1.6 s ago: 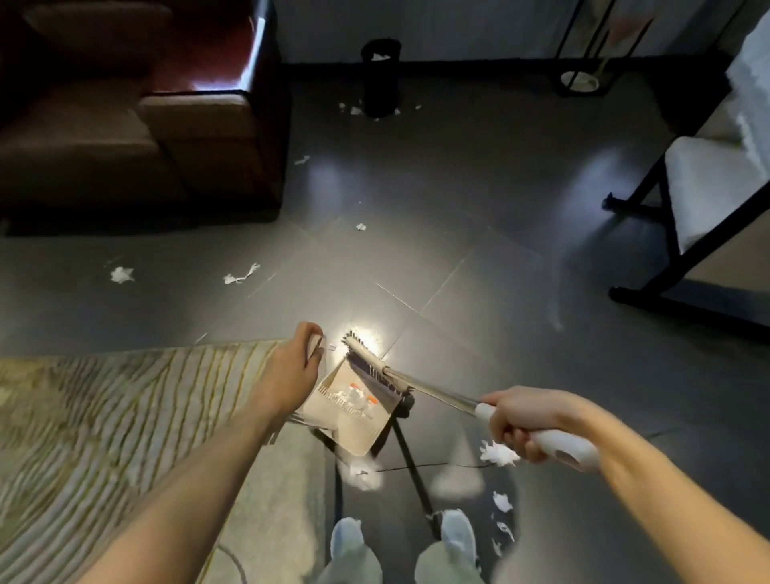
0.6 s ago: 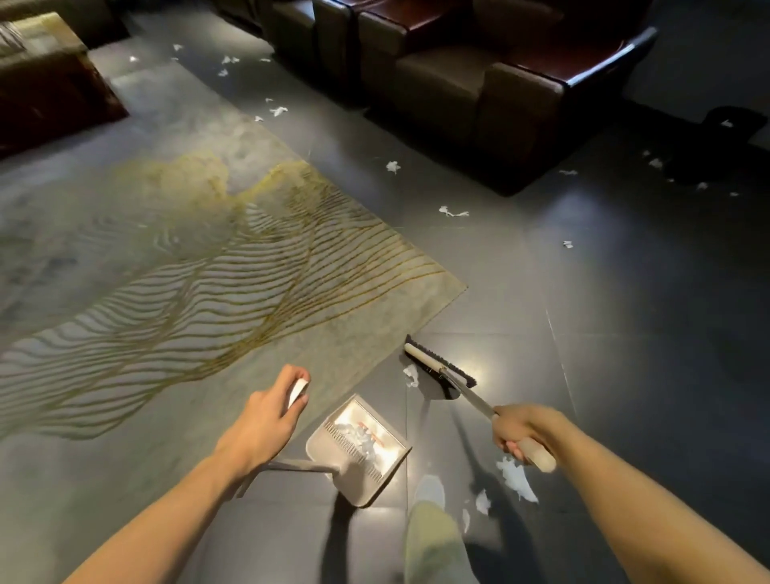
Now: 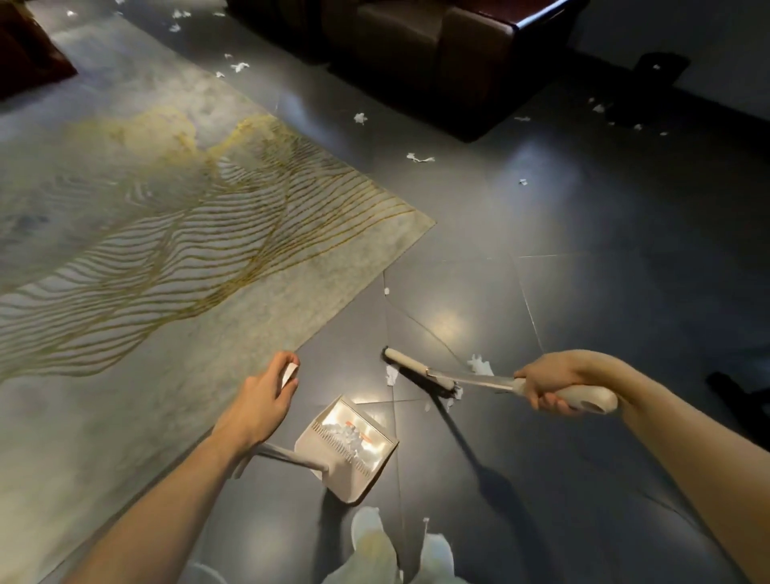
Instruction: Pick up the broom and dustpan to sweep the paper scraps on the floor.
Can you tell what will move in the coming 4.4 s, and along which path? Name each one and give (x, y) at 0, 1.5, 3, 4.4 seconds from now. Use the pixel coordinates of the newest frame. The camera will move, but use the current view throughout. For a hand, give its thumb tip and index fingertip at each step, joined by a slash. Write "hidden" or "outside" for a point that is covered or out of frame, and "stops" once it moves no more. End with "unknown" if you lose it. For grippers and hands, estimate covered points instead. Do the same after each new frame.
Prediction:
broom with metal shaft and white grip: (469, 379) (448, 356) (444, 434) (406, 580)
beige long-handled dustpan: (345, 449) (350, 450) (324, 479) (327, 520)
left hand: (296, 377)/(297, 369) (305, 394)/(304, 392) (299, 411)/(298, 406) (333, 436)/(336, 423)
right hand: (538, 403)/(518, 400) (482, 394)/(477, 393) (517, 507)/(489, 474) outside

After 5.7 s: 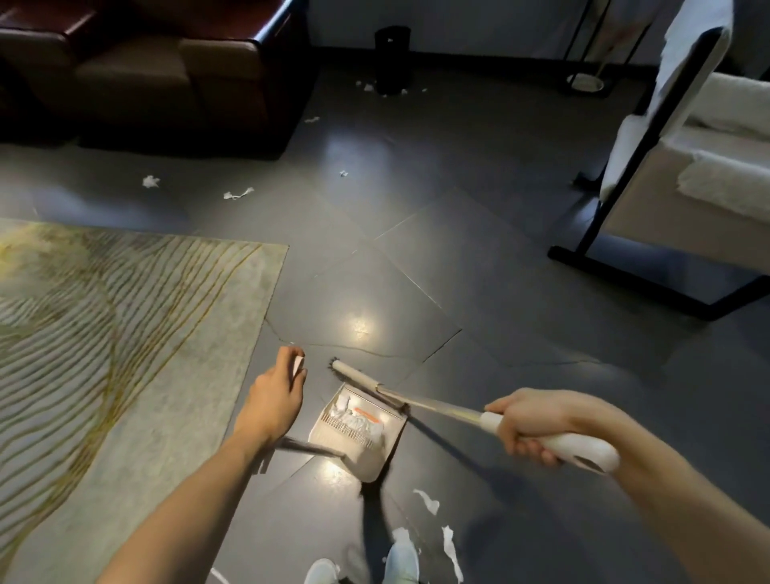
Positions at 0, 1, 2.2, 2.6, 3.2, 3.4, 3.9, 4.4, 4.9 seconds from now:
broom with metal shaft and white grip: (433, 406) (236, 431) outside outside outside outside outside outside outside
beige long-handled dustpan: (356, 432) (131, 475) outside outside outside outside outside outside outside
left hand: (302, 368)/(298, 358) (93, 407)/(87, 400) outside (312, 583)/(324, 566) outside outside outside (334, 559)/(347, 544) outside
right hand: (512, 442)/(482, 431) (273, 493)/(271, 467) outside outside outside outside outside outside outside

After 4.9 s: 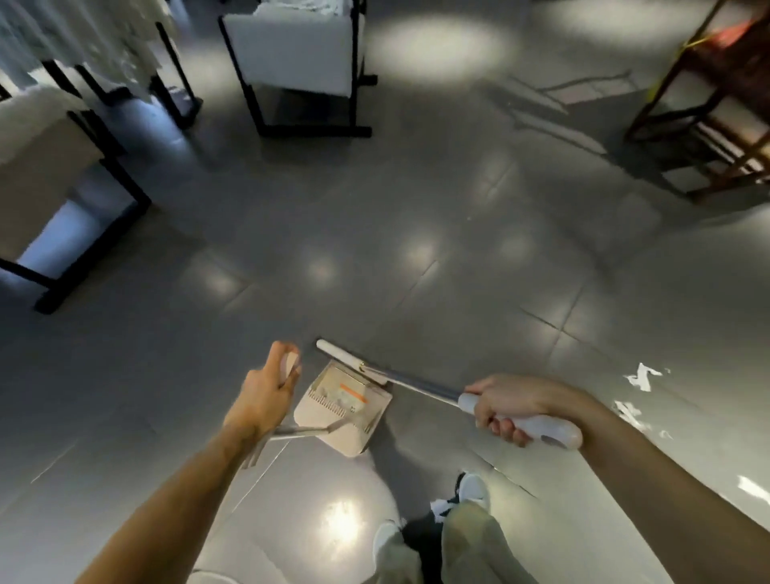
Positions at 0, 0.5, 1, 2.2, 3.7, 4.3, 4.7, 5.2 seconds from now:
broom with metal shaft and white grip: (413, 384) (682, 400) outside outside outside (658, 314) (649, 234) (649, 95)
beige long-handled dustpan: (343, 409) (563, 388) (734, 380) outside (671, 363) (595, 310) (577, 252) (589, 126)
flat white paper scrap: (754, 489) (754, 489) (754, 489) (754, 489) (757, 357) hidden hidden hidden
left hand: (299, 362)/(298, 354) (535, 330)/(532, 325) (728, 327)/(723, 324) outside (663, 293)/(668, 290) (596, 243)/(594, 240) (565, 190)/(560, 188) (557, 76)/(558, 74)
right hand: (479, 420)/(453, 401) (702, 464)/(697, 445) outside outside outside (674, 352)/(670, 345) (701, 254)/(668, 257) (668, 118)/(676, 106)

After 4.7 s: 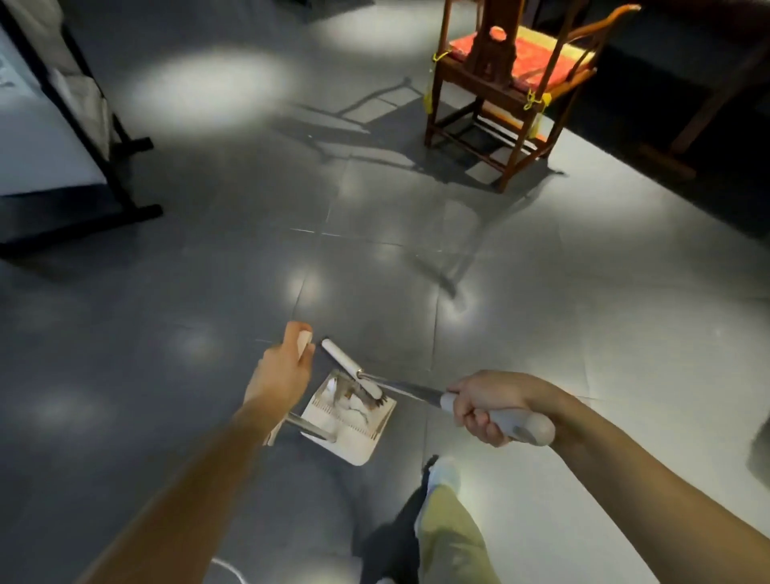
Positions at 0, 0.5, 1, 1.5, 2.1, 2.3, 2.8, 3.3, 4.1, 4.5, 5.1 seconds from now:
broom with metal shaft and white grip: (407, 389) (368, 184) (331, 104) (318, 34) (302, 14) (302, 18) (283, 7) outside (67, 55) outside outside
beige long-handled dustpan: (348, 419) (320, 235) (281, 118) (281, 46) (271, 25) (269, 25) (271, 22) (251, 13) (127, 90) outside outside
left hand: (307, 342)/(304, 336) (256, 187)/(256, 184) (237, 87)/(237, 82) (244, 19)/(243, 16) (247, 8)/(245, 9) (247, 11)/(244, 10) (243, 6)/(240, 7) (212, 0)/(211, 1) (71, 84)/(67, 85) outside outside
right hand: (459, 416)/(437, 405) (397, 204)/(396, 194) (351, 117)/(352, 121) (337, 47)/(331, 44) (320, 25)/(317, 20) (318, 26)/(315, 22) (305, 9)/outside outside (96, 59)/(91, 51) outside outside

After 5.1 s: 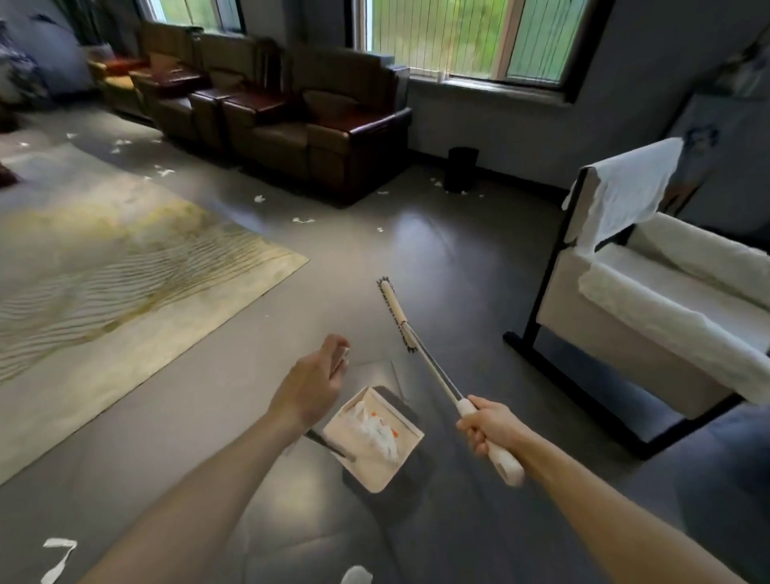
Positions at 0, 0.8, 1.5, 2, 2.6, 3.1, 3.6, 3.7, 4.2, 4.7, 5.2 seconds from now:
broom with metal shaft and white grip: (433, 365) (468, 190) (476, 130) (484, 95) (494, 90) (496, 89) (495, 88) (495, 88) (495, 93) (499, 88) (499, 87)
beige long-handled dustpan: (372, 440) (442, 196) (453, 125) (462, 87) (468, 71) (475, 78) (472, 72) (472, 71) (477, 79) (478, 67) (479, 71)
left hand: (346, 357)/(345, 348) (415, 163)/(413, 158) (439, 103)/(438, 100) (450, 70)/(449, 67) (470, 83)/(478, 81) (478, 99)/(475, 100) (478, 92)/(481, 85) (478, 92)/(481, 86) (478, 101)/(483, 95) (478, 94)/(484, 86) (484, 80)/(487, 76)
right hand: (463, 430)/(466, 396) (483, 207)/(482, 204) (486, 142)/(486, 142) (491, 105)/(491, 106) (495, 99)/(498, 99) (500, 96)/(504, 98) (498, 96)/(501, 98) (498, 95)/(501, 97) (498, 100)/(502, 103) (502, 97)/(502, 97) (501, 96)/(501, 95)

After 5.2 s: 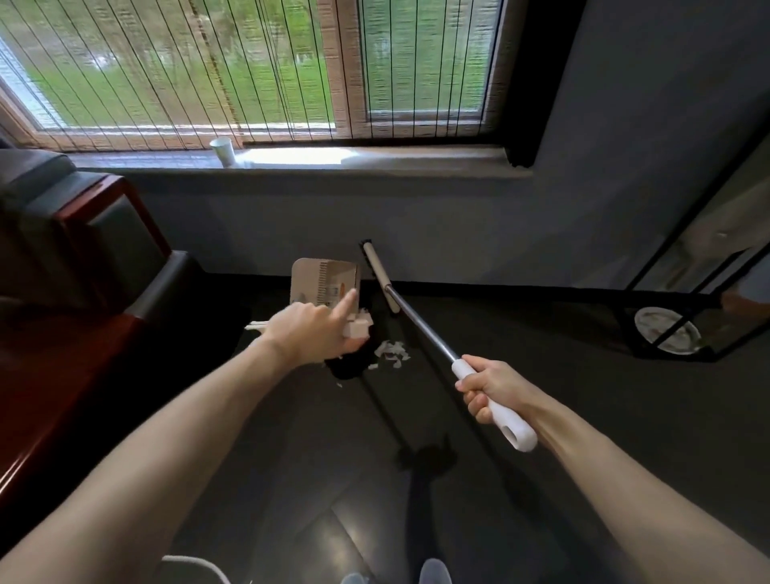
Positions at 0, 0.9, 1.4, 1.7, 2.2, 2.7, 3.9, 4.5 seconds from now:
broom with metal shaft and white grip: (423, 328) (233, 532) outside outside outside outside outside outside
beige long-handled dustpan: (324, 285) outside outside outside hidden hidden outside outside
left hand: (360, 334)/(361, 286) outside outside unknown
right hand: (456, 389)/(447, 363) (279, 522)/(272, 515) outside outside outside outside outside outside

